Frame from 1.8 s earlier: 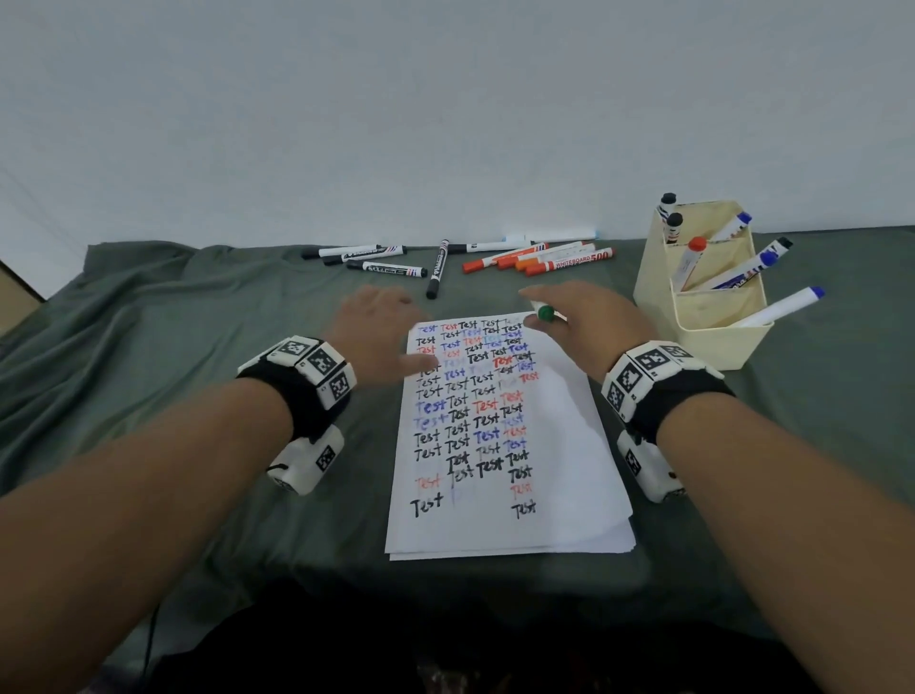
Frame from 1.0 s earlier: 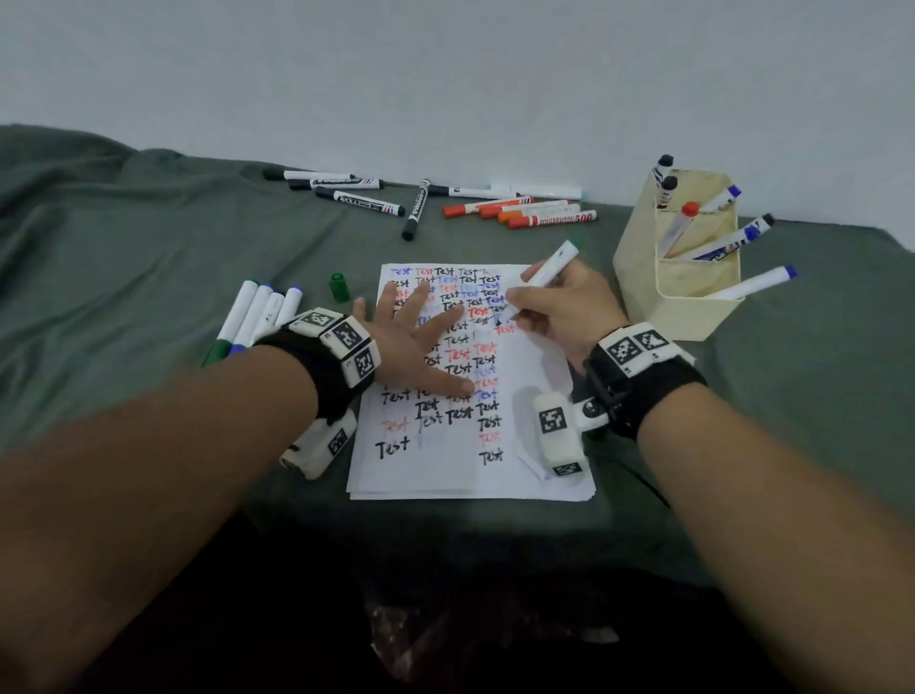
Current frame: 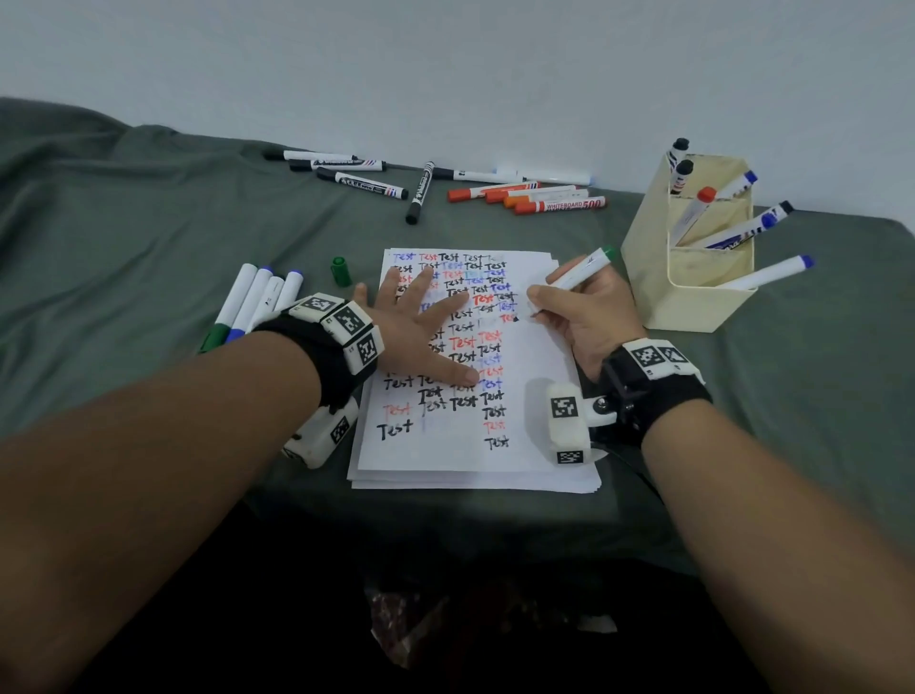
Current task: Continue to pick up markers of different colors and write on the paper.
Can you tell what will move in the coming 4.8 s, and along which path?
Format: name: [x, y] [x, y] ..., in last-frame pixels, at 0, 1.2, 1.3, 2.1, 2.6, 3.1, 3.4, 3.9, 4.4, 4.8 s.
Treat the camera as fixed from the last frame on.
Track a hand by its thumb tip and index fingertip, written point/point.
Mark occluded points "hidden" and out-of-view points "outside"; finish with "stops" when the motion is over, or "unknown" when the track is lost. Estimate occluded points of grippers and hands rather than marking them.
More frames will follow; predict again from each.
white marker with green end: [566, 282] [560, 287] [567, 284] [568, 286] [578, 278] [545, 279] [538, 281] [548, 280] [540, 285] [365, 291]
green marker cap: [340, 270] [340, 270] [340, 270] [340, 270] [340, 270] [415, 268] [464, 266] [499, 266] [495, 276] hidden
left hand: [481, 379]/[463, 296] [480, 382]/[465, 296] [481, 380]/[465, 296] [478, 381]/[464, 296] [465, 341]/[453, 287] [363, 265]/[367, 265] [447, 263]/[456, 255] [480, 262]/[494, 259] [476, 269]/[487, 269] [371, 295]/[380, 281]
right hand: [525, 296]/[551, 284] [518, 304]/[537, 293] [522, 303]/[543, 292] [525, 303]/[543, 293] [538, 283]/[556, 280] [541, 284]/[552, 272] [534, 285]/[547, 274] [539, 282]/[551, 274] [526, 284]/[542, 273] [515, 293]/[522, 269]

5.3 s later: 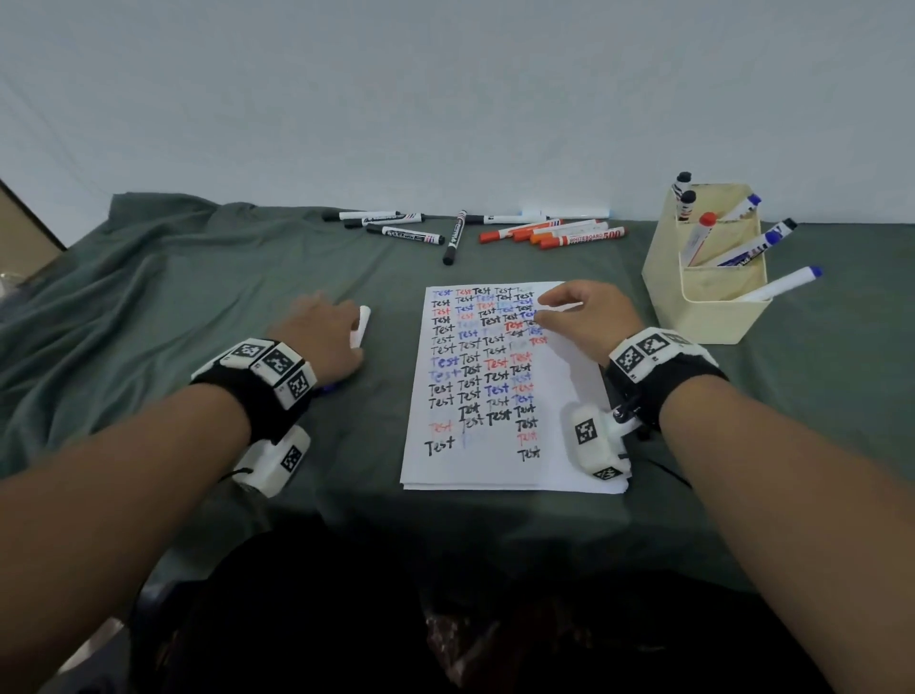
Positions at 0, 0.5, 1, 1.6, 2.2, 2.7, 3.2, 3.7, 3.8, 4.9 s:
white marker with black end: [455, 238] [455, 238] [455, 238] [451, 234] [543, 291] [541, 282] [551, 273] [574, 267] [586, 273] [588, 311]
left hand: [358, 350]/[352, 333] [350, 355]/[349, 312] [437, 280]/[428, 253] [436, 255]/[436, 246] [517, 280]/[515, 289] [405, 276]/[396, 251] [415, 303]/[410, 276] [503, 405]/[500, 318] [504, 405]/[500, 319] [508, 402]/[492, 312]
right hand: [535, 312]/[540, 301] [558, 320]/[562, 308] [550, 321]/[570, 286] [551, 315]/[574, 288] [552, 304]/[549, 291] [564, 297]/[559, 292] [566, 290]/[553, 252] [582, 289]/[557, 255] [576, 275]/[562, 259] [553, 325]/[568, 318]

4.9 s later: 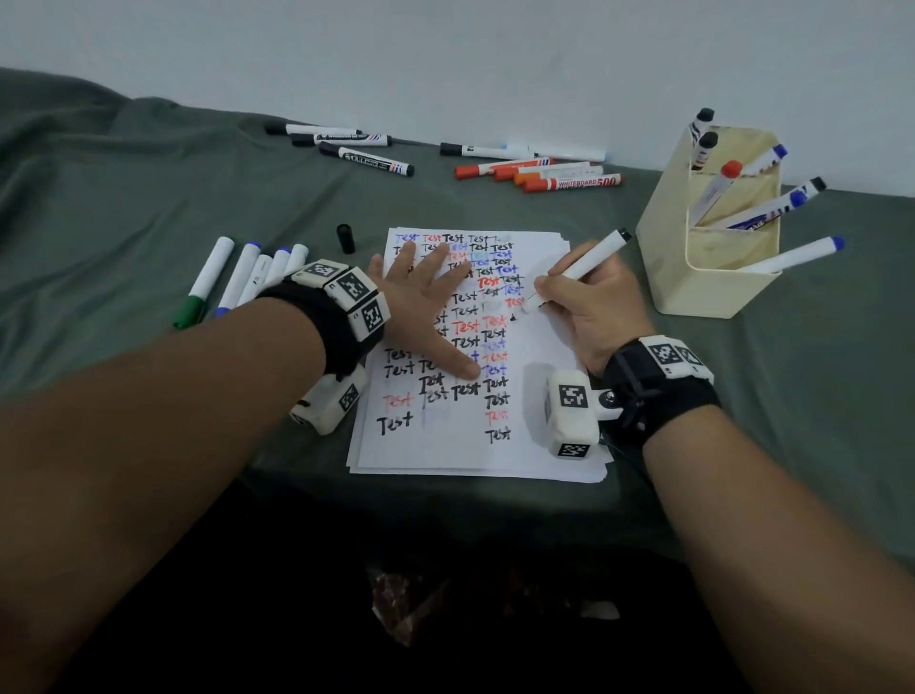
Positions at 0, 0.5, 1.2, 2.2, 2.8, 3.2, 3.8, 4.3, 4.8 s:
white marker with black end: [578, 270] [582, 270] [590, 269] [594, 264] [582, 260] [571, 260] [543, 259] stops
black marker cap: [346, 239] [346, 239] [346, 239] [346, 239] hidden hidden [460, 246] stops
left hand: [479, 373]/[466, 264] [479, 373]/[466, 265] [480, 373]/[467, 265] [477, 374]/[466, 266] [454, 267]/[416, 233] [351, 240]/[348, 246] [452, 242]/[446, 236] stops
right hand: [535, 284]/[555, 278] [540, 280]/[560, 275] [548, 284]/[567, 276] [553, 265]/[573, 266] [549, 260]/[558, 257] [547, 265]/[569, 251] [546, 268]/[552, 253] stops

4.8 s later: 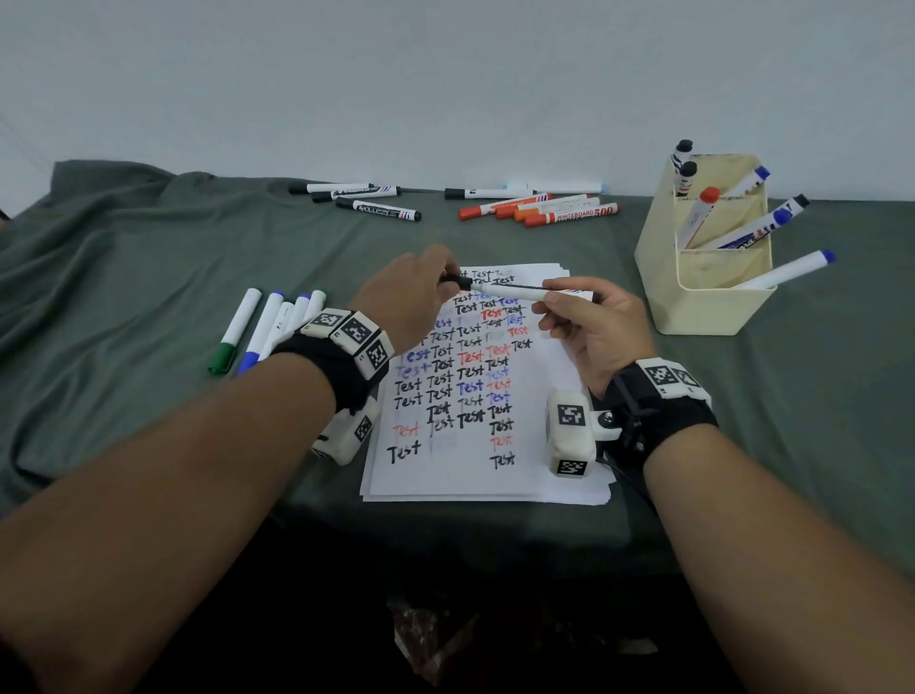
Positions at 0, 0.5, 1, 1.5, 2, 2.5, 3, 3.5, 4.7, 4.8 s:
white marker with black end: [532, 292] [526, 297] [540, 291] [640, 218] [749, 159] [711, 225] stops
black marker cap: [459, 282] [464, 296] [483, 294] [591, 265] [704, 208] hidden hidden hidden hidden hidden
stack of written paper: [485, 382] [485, 382] [485, 382] [485, 382] [485, 382] [485, 382] [482, 378] [485, 378] [499, 344] [503, 337]
left hand: [453, 279]/[450, 275] [458, 291]/[459, 293] [487, 347]/[461, 283] [486, 356]/[466, 292] [487, 357]/[466, 290] [467, 317]/[428, 261] [432, 346]/[401, 325] [426, 340]/[405, 306] [420, 311]/[418, 273] [422, 305]/[422, 267]
right hand: [545, 299]/[546, 288] [535, 302]/[539, 290] [554, 294]/[569, 285] [659, 179]/[696, 124] [767, 131]/[786, 65] [604, 243]/[596, 201] [543, 347]/[571, 331] [554, 349]/[567, 338] [579, 320]/[581, 275] [582, 311]/[584, 270]

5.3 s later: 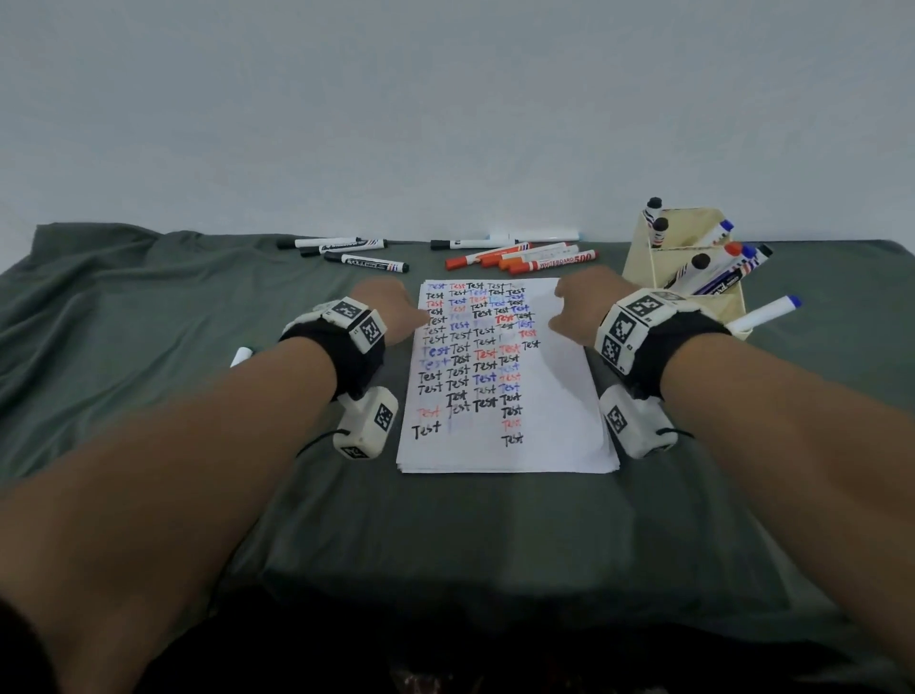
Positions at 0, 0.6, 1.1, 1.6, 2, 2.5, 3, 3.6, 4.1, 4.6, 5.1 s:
bunch of black-capped markers: [343, 252] [343, 252] [364, 251] [383, 252] [424, 241] [487, 233] [486, 252] [474, 249] stops
slim white marker with black end: hidden hidden hidden hidden hidden hidden hidden [517, 320] [538, 318] [541, 326] [538, 329]
black marker cap: hidden hidden hidden hidden hidden hidden hidden [474, 315] [498, 299] [504, 302] [501, 312]
black-capped marker with black label: hidden hidden hidden hidden hidden hidden hidden [393, 328] [422, 283] hidden hidden
left hand: [422, 311]/[405, 320] [368, 270]/[357, 245] [372, 266]/[343, 238] [377, 265]/[373, 246] [416, 249]/[405, 248] [482, 225]/[486, 211] [475, 276]/[477, 273] [381, 339]/[399, 311] [401, 280]/[402, 282] [457, 233]/[480, 211] [457, 284]/[447, 273]
right hand: [559, 313]/[564, 299] [502, 321]/[525, 290] [504, 323]/[527, 296] [504, 324]/[530, 298] [504, 324]/[530, 301] [505, 322]/[530, 300] [503, 296]/[508, 233] [547, 326]/[563, 330] [556, 332]/[572, 337] [557, 338]/[572, 344] [555, 342]/[574, 344]

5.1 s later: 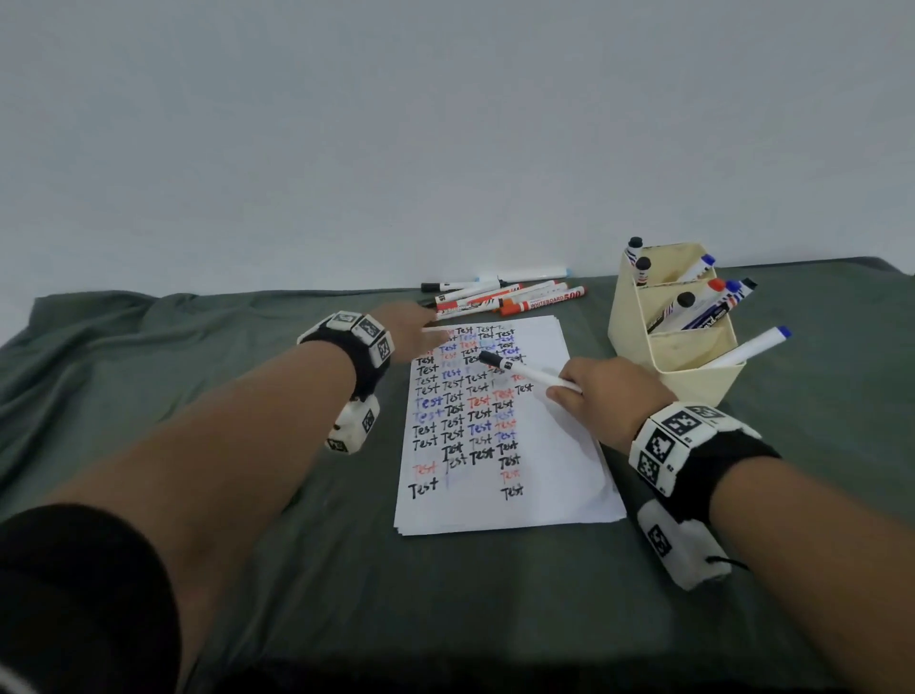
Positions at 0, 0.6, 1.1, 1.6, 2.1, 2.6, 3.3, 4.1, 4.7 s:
slim white marker with black end: [532, 372] [526, 371] [517, 358] [548, 332] [541, 327] [581, 341] [583, 349] [573, 359] [578, 359]
black marker cap: [492, 359] [480, 365] [436, 376] [397, 386] [362, 395] stops
black-capped marker with black label: hidden [484, 319] [454, 324] stops
left hand: [448, 330]/[438, 319] [463, 360]/[474, 316] [485, 363]/[475, 375] [347, 354]/[346, 342] [362, 399]/[371, 391] [431, 392]/[417, 351] [497, 462]/[469, 383] stops
right hand: [549, 384]/[569, 385] [551, 383]/[564, 381] [533, 363]/[539, 359] [563, 348]/[559, 317] [555, 328]/[557, 320] [604, 318]/[587, 330] [569, 346]/[578, 344] [543, 366]/[560, 358] [545, 364]/[564, 358]

